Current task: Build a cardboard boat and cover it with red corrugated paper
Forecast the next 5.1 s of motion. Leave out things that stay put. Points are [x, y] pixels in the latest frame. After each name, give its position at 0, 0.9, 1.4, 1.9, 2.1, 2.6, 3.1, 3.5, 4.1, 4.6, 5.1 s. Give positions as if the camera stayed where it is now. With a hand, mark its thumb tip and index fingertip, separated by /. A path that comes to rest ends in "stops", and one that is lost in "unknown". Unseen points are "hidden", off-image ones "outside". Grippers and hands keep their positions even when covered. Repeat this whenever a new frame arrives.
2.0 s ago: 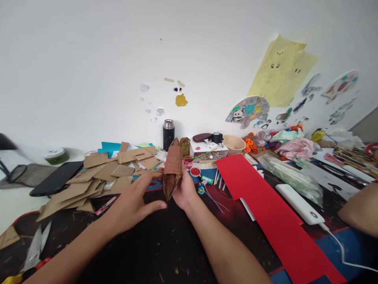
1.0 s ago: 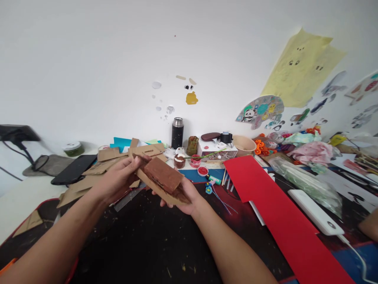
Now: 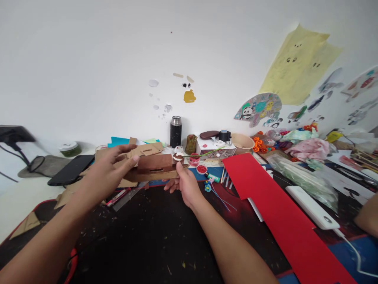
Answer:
cardboard boat with reddish-brown canopy: [154, 167] [144, 185] [144, 188] [144, 189] [144, 189] [143, 180] [150, 173] [151, 173] [149, 175] [147, 180] [148, 182]
left hand: [142, 155]/[139, 149] [150, 184]/[153, 174] [155, 185]/[151, 182] [156, 183]/[148, 185] [156, 183]/[147, 186] [149, 183]/[151, 164] [141, 178]/[146, 164] [143, 173]/[144, 172] [151, 186]/[151, 158] [155, 180]/[158, 173] [156, 183]/[160, 172]
right hand: [177, 161]/[166, 173] [163, 173]/[160, 180] [161, 177]/[155, 181] [160, 177]/[155, 182] [160, 177]/[155, 182] [166, 170]/[160, 180] [172, 166]/[164, 175] [173, 167]/[165, 175] [169, 169]/[164, 177] [162, 176]/[159, 181] [161, 177]/[160, 182]

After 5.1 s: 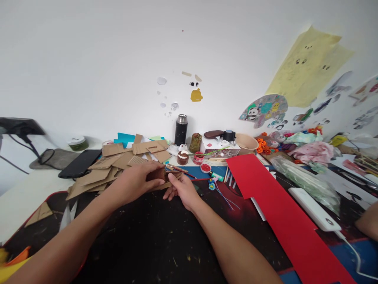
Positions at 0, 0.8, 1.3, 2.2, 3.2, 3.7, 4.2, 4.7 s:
cardboard boat with reddish-brown canopy: [155, 178] [153, 179] [154, 178] [154, 176] [160, 168] [157, 170] [156, 170] [155, 173]
left hand: [163, 179]/[166, 169] [161, 178]/[162, 166] [162, 179]/[162, 168] [143, 170]/[153, 164] unknown
right hand: [168, 173]/[165, 179] [165, 175]/[162, 180] [167, 174]/[163, 179] [178, 166]/[167, 176] [182, 160]/[172, 172] [179, 162]/[169, 175] stops

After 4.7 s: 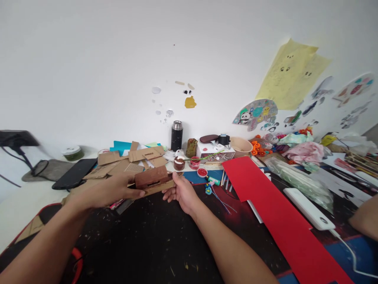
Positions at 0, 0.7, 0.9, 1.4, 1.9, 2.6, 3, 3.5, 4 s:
cardboard boat with reddish-brown canopy: [151, 180] [161, 172] [163, 171] [163, 172] [163, 173] [164, 174] [170, 174] [153, 192] [151, 196]
left hand: [147, 192]/[156, 185] [161, 185]/[164, 178] [165, 185]/[165, 184] [166, 185]/[165, 183] [167, 185]/[164, 186] [167, 186]/[164, 187] [151, 169]/[153, 171] [158, 167]/[163, 172] [159, 172]/[163, 172]
right hand: [173, 169]/[165, 182] [175, 168]/[165, 183] [175, 171]/[168, 183] [176, 171]/[171, 182] [172, 173]/[168, 182] [181, 167]/[174, 191] [185, 161]/[178, 182] [168, 177]/[163, 191] [164, 180]/[163, 197]

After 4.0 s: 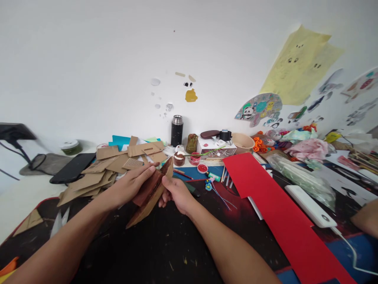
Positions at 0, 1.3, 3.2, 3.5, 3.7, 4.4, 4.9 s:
cardboard boat with reddish-brown canopy: [150, 192] [160, 163] [139, 205] [157, 172] [162, 167] [161, 163] [160, 169]
right hand: [163, 176]/[163, 192] [186, 156]/[177, 171] [167, 169]/[169, 182] [180, 162]/[184, 173] [183, 161]/[188, 172] [187, 156]/[182, 166] [186, 157]/[180, 170]

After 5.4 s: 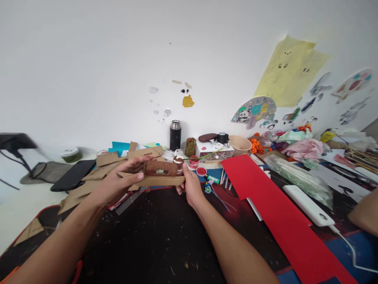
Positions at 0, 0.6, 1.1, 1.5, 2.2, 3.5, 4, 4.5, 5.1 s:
cardboard boat with reddish-brown canopy: [159, 173] [158, 170] [151, 165] [152, 167] [154, 166] hidden [134, 196] [143, 188] [159, 167]
left hand: [147, 171]/[151, 160] [147, 170]/[145, 162] [136, 167]/[134, 159] [137, 170]/[135, 159] [139, 170]/[137, 160] unknown
right hand: [184, 161]/[179, 176] [186, 160]/[180, 170] [188, 158]/[179, 167] [188, 157]/[180, 166] [189, 158]/[183, 169] [179, 165]/[168, 174] [170, 171]/[168, 180] [170, 170]/[176, 181] [184, 161]/[187, 173]

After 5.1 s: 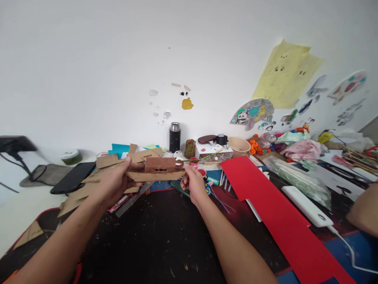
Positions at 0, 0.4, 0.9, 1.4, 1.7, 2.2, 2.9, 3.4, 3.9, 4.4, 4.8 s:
cardboard boat with reddish-brown canopy: [159, 169] [160, 168] [157, 167] [155, 174] stops
right hand: [183, 162]/[187, 175] [188, 159]/[186, 174] [193, 158]/[187, 169] [167, 177]/[173, 160] [161, 184]/[167, 162] [161, 184]/[168, 162] [159, 186]/[166, 162] stops

